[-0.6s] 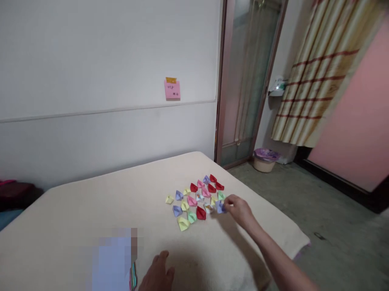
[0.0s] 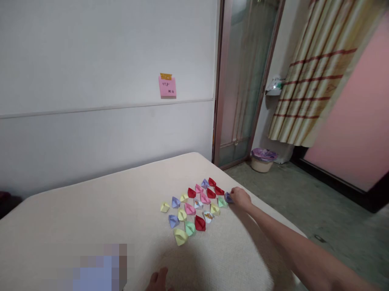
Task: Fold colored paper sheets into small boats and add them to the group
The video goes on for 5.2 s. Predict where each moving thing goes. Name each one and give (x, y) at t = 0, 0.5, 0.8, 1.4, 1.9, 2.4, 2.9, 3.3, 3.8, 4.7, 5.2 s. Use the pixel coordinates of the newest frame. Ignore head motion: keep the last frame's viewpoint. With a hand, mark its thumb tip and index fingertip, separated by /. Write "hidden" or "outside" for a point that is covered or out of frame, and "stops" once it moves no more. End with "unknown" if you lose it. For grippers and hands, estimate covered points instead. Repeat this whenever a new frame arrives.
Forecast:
lavender paper sheet: (96, 275) (96, 275) (96, 275) (96, 275) (96, 289) (98, 283) (99, 284) (96, 284) (173, 264) (168, 273) (172, 277)

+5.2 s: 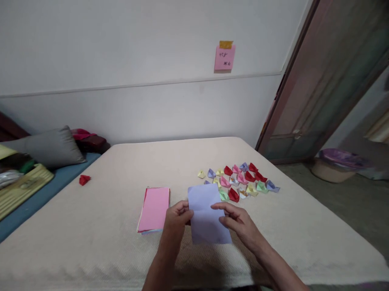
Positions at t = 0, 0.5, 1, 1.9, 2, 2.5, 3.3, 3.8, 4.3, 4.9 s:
lavender paper sheet: (208, 214) (207, 213) (204, 207) (209, 204) (209, 204) (204, 204) (208, 210) (205, 199) (214, 211) (210, 211)
left hand: (195, 212)/(197, 210) (191, 211)/(191, 199) (195, 212)/(194, 201) (203, 212)/(198, 208) (202, 211)/(193, 197) (202, 211)/(201, 212) (197, 208)/(201, 206) (199, 210)/(198, 208) (207, 213)/(202, 207) (210, 216)/(210, 222)
right hand: (221, 217)/(212, 208) (220, 215)/(214, 208) (220, 208)/(217, 211) (217, 208)/(222, 205) (217, 210)/(220, 198) (214, 212)/(217, 197) (226, 202)/(213, 209) (227, 201)/(213, 204) (215, 211)/(216, 213) (212, 216)/(214, 197)

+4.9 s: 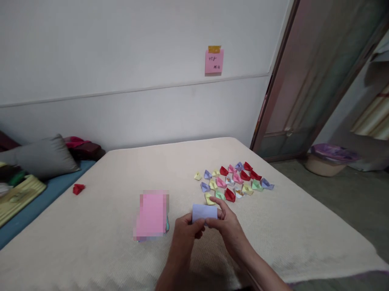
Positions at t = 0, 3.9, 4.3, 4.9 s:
lavender paper sheet: (205, 213) hidden (198, 213) (196, 206)
left hand: (205, 218)/(205, 224) (239, 247)/(238, 252) (195, 214)/(195, 208) (183, 209)/(184, 204)

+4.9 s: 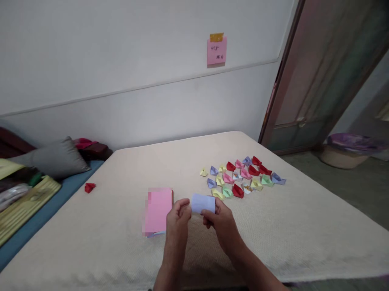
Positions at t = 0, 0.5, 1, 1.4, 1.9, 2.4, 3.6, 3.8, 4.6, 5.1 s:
lavender paper sheet: (203, 204) (213, 207) (212, 207) (204, 203) (200, 200) (205, 199) (206, 199) (207, 200) (209, 201) (204, 202)
left hand: (190, 206)/(190, 201) (201, 210)/(201, 201) (206, 215)/(205, 212) (200, 210)/(199, 206) (195, 206)/(195, 201) (196, 210)/(199, 203) (206, 216)/(204, 203) (208, 215)/(207, 206) (205, 212)/(202, 204) (201, 209)/(202, 214)
right hand: (202, 210)/(203, 204) (212, 211)/(212, 200) (211, 211)/(212, 199) (211, 209)/(214, 196) (219, 207)/(221, 195) (217, 215)/(211, 211) (216, 210)/(218, 212) (216, 208)/(223, 210) (215, 209)/(221, 194) (212, 211)/(216, 198)

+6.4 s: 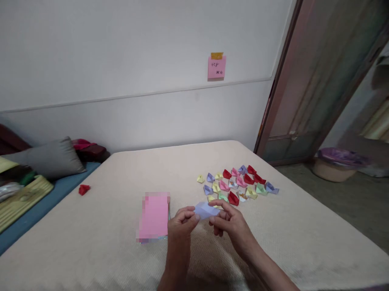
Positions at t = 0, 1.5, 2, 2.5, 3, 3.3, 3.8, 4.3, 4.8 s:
lavender paper sheet: (206, 211) (203, 214) (201, 214) (201, 215) (196, 213) (198, 215) (205, 220) stops
left hand: (198, 214)/(199, 218) (209, 222)/(208, 215) (204, 221)/(205, 216) (201, 216)/(204, 219) (199, 215)/(202, 213) (206, 218)/(208, 216) (201, 219)/(194, 208) (199, 220)/(192, 215) (197, 223)/(193, 220)
right hand: (210, 217)/(209, 205) (211, 220)/(209, 207) (211, 218)/(211, 213) (213, 222)/(205, 219) (220, 209)/(217, 218) (209, 217)/(204, 212) (211, 220)/(207, 212) (212, 218)/(206, 212) (210, 219)/(204, 216)

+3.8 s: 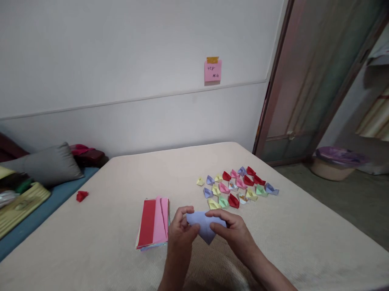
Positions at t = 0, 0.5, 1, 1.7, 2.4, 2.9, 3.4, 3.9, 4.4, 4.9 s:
lavender paper sheet: (205, 225) (206, 227) (205, 227) (207, 224) (205, 225) (205, 222) (203, 222) (202, 223) (201, 216) (203, 219)
left hand: (201, 223)/(194, 212) (199, 225)/(192, 220) (197, 228)/(193, 225) (196, 225)/(196, 222) (201, 229)/(198, 218) (202, 227)/(203, 219) (201, 225)/(199, 222) (206, 228)/(199, 223) (202, 222)/(201, 225) (198, 222)/(194, 217)
right hand: (211, 224)/(207, 216) (212, 222)/(206, 216) (211, 223)/(204, 220) (212, 221)/(206, 219) (211, 222)/(207, 218) (211, 220)/(214, 205) (210, 220)/(211, 220) (215, 220)/(210, 218) (214, 218)/(213, 220) (211, 218)/(219, 217)

